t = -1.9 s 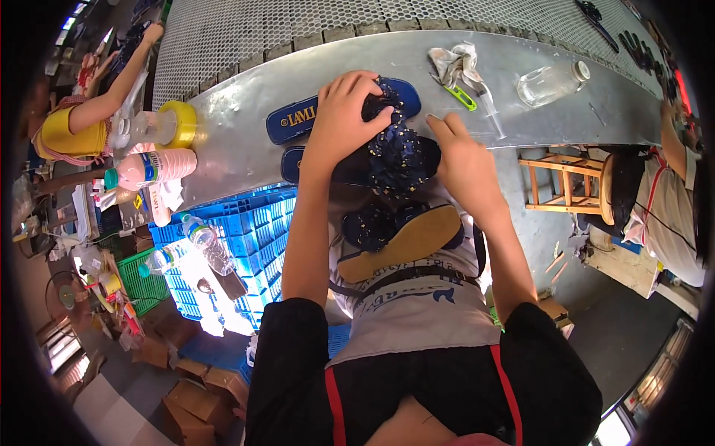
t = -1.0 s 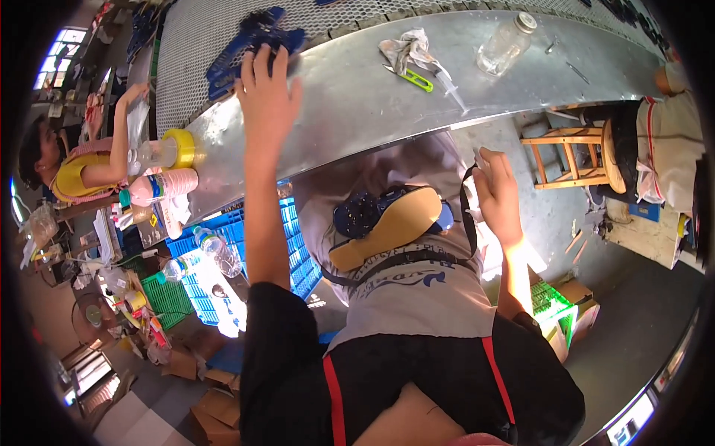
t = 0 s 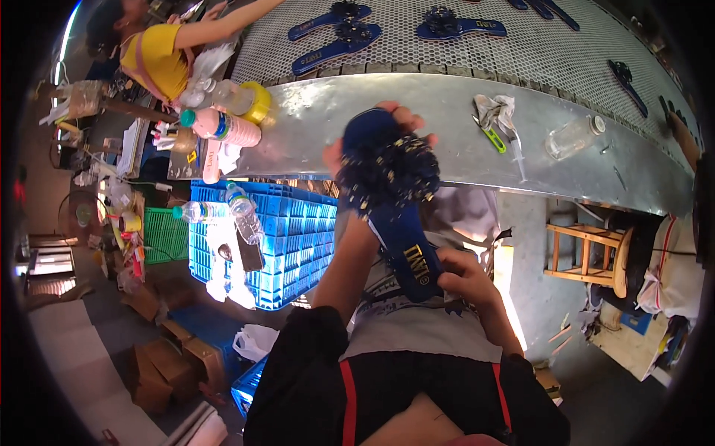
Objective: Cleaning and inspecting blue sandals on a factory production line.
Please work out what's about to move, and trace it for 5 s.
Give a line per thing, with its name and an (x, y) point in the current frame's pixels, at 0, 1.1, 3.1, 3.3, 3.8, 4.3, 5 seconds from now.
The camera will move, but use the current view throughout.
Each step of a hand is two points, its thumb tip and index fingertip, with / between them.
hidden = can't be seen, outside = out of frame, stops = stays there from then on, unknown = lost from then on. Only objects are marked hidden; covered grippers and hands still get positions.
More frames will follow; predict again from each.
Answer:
blue flower sandal with tan sole: (393, 203) (429, 224) (401, 186) (410, 141) (425, 102) (462, 125) (459, 129)
small white wiping cloth: hidden (468, 180) (455, 238) (452, 240) (462, 243) (457, 245) (451, 252)
left hand: (316, 145)/(379, 98) (422, 143)/(463, 154) (407, 134)/(420, 110) (426, 90)/(423, 81) (346, 15)/outside (418, 44)/(459, 26) (429, 36)/(432, 43)
right hand: (437, 280)/(422, 269) (488, 207)/(464, 183) (458, 257)/(446, 225) (448, 250)/(439, 216) (460, 213)/(452, 200) (468, 211)/(444, 207) (474, 227)/(454, 241)

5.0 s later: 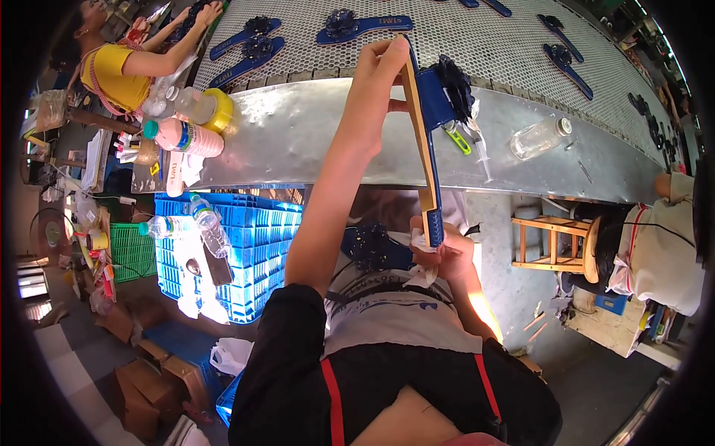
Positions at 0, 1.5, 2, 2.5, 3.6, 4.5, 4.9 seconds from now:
blue flower sandal with tan sole: (428, 134) (437, 154) (418, 137) (425, 139) (390, 227) (410, 231) (413, 227)
small white wiping cloth: (422, 254) (414, 264) (444, 238) (460, 254) (563, 143) (560, 183) (549, 190)
left hand: (402, 41)/(403, 48) (448, 81)/(404, 57) (391, 66)/(411, 51) (416, 108)/(417, 38) (387, 218)/(390, 137) (411, 196)/(417, 150) (415, 194)/(420, 147)
right hand: (444, 228)/(424, 243) (427, 242)/(400, 239) (434, 231)/(442, 217) (447, 243)/(462, 234) (554, 129)/(569, 123) (590, 126)/(590, 129) (548, 130)/(570, 117)

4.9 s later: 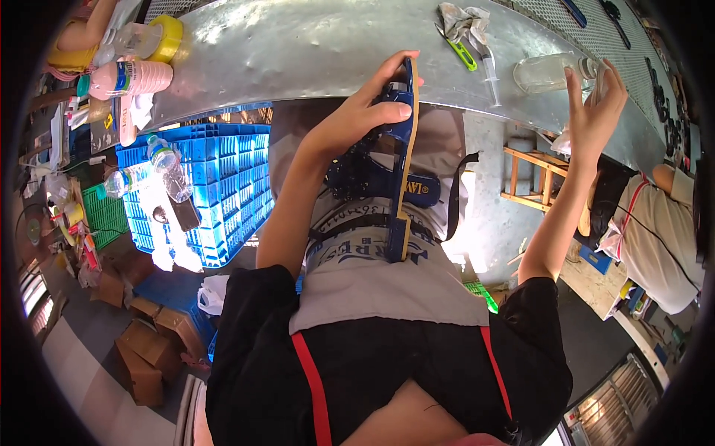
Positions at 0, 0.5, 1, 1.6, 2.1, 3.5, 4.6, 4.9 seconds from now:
blue flower sandal with tan sole: (402, 154) (411, 156) (416, 163) (406, 153) (388, 154) (405, 152) (396, 146) (390, 142)
small white wiping cloth: (567, 134) (422, 87) (456, 89) (433, 102) (402, 163) (595, 109) (553, 120) (555, 126)
left hand: (407, 113)/(415, 56) (417, 124)/(424, 51) (423, 132)/(426, 62) (416, 127)/(412, 49) (392, 145)/(394, 56) (402, 116)/(393, 88) (401, 119)/(365, 105) (393, 114)/(363, 97)
right hand: (575, 67)/(603, 63) (457, 112)/(418, 89) (462, 72)/(429, 51) (448, 130)/(433, 109) (412, 189)/(397, 161) (585, 81)/(608, 82) (607, 94)/(606, 99) (575, 64)/(588, 65)

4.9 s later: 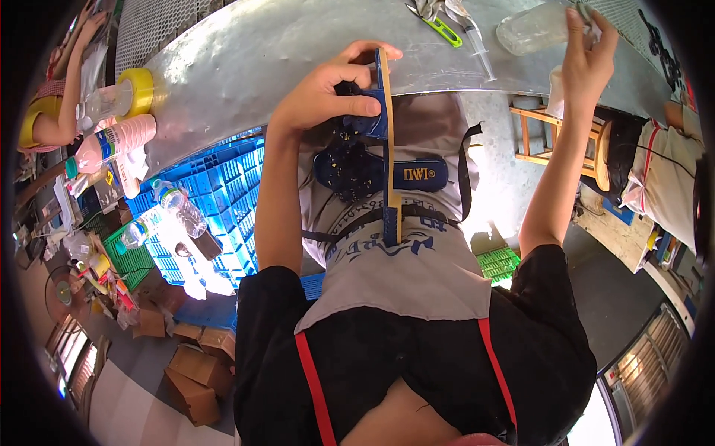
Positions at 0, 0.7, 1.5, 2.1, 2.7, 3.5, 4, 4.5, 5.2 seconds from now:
blue flower sandal with tan sole: (384, 143) (385, 142) (388, 132) (390, 134) (388, 135) (385, 146) (371, 134) outside outside
small white wiping cloth: (557, 89) (387, 97) (395, 120) (393, 99) (388, 101) (442, 191) (457, 134) (595, 43) (572, 38)
left hand: (380, 113)/(346, 101) (378, 115)/(361, 106) (377, 114)/(371, 109) (381, 115)/(368, 109) (380, 117)/(364, 110) (375, 107)/(363, 103) (358, 92)/(342, 90) outside (360, 163)/(339, 151)
right hand: (568, 18)/(581, 17) (418, 136)/(382, 99) (416, 161)/(387, 113) (408, 159)/(388, 115) (404, 148)/(384, 111) (449, 186)/(436, 171) (457, 137)/(450, 122) (576, 28)/(599, 25) (568, 19)/(580, 22)

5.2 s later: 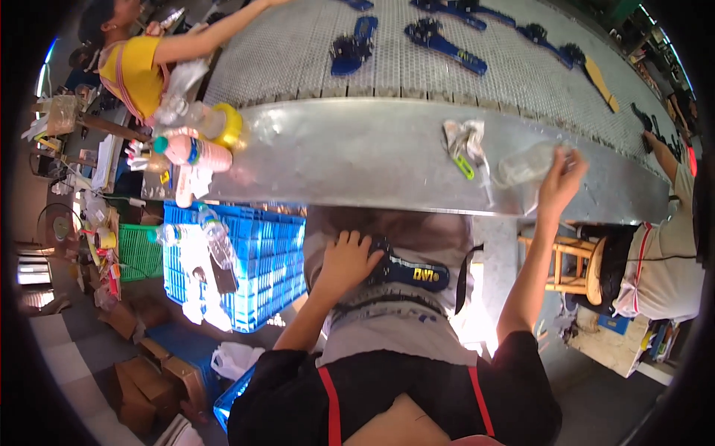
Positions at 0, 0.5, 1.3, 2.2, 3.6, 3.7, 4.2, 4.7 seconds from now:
blue flower sandal with tan sole: (397, 269) (397, 265) (375, 236) (385, 241) (392, 230) stops
small white wiping cloth: (562, 165) (564, 210) (535, 261) (488, 271) (403, 219) (403, 220) (394, 205) (394, 231)
clear solvent bottle: (530, 165) (567, 172) (542, 172) stops
left hand: (379, 259)/(365, 246) (376, 272)/(372, 224) (358, 237)/(350, 186) (341, 223)/(364, 190) (392, 217)/(396, 160) (394, 216)/(401, 162) (391, 219)/(398, 165) (387, 224)/(395, 164)
right hand: (559, 149)/(570, 150) (609, 171)/(613, 178) (585, 230)/(575, 217) (494, 259)/(492, 249) (416, 243)/(406, 222) (413, 243)/(404, 223) (405, 232)/(400, 207) (402, 257)/(394, 226)

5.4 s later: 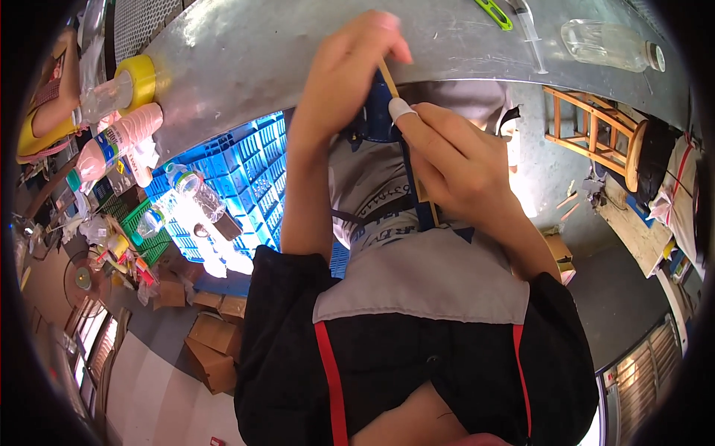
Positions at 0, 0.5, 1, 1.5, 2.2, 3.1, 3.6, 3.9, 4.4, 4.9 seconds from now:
blue flower sandal with tan sole: (397, 134) (380, 121) (385, 121) (390, 124) (391, 126) (385, 124) (390, 127) (393, 134) (383, 137) (384, 135)
small white wiping cloth: (400, 109) (371, 107) (381, 131) (388, 112) (394, 110) (385, 110) (390, 134) (394, 133) (343, 104) (341, 99)
left hand: (394, 30)/(404, 48) (354, 22)/(367, 59) (346, 26)/(363, 63) (349, 22)/(368, 57) (351, 27)/(375, 59) (344, 23)/(365, 54) (346, 23)/(366, 58) (342, 18)/(362, 55) (327, 19)/(346, 60) (329, 18)/(349, 59)
right hand: (429, 144)/(402, 107) (406, 155)/(373, 112) (411, 169)/(372, 129) (421, 160)/(384, 118) (432, 153)/(393, 111) (422, 156)/(383, 114) (420, 170)/(387, 135) (418, 154)/(388, 124) (379, 133)/(344, 113) (374, 134)/(350, 103)

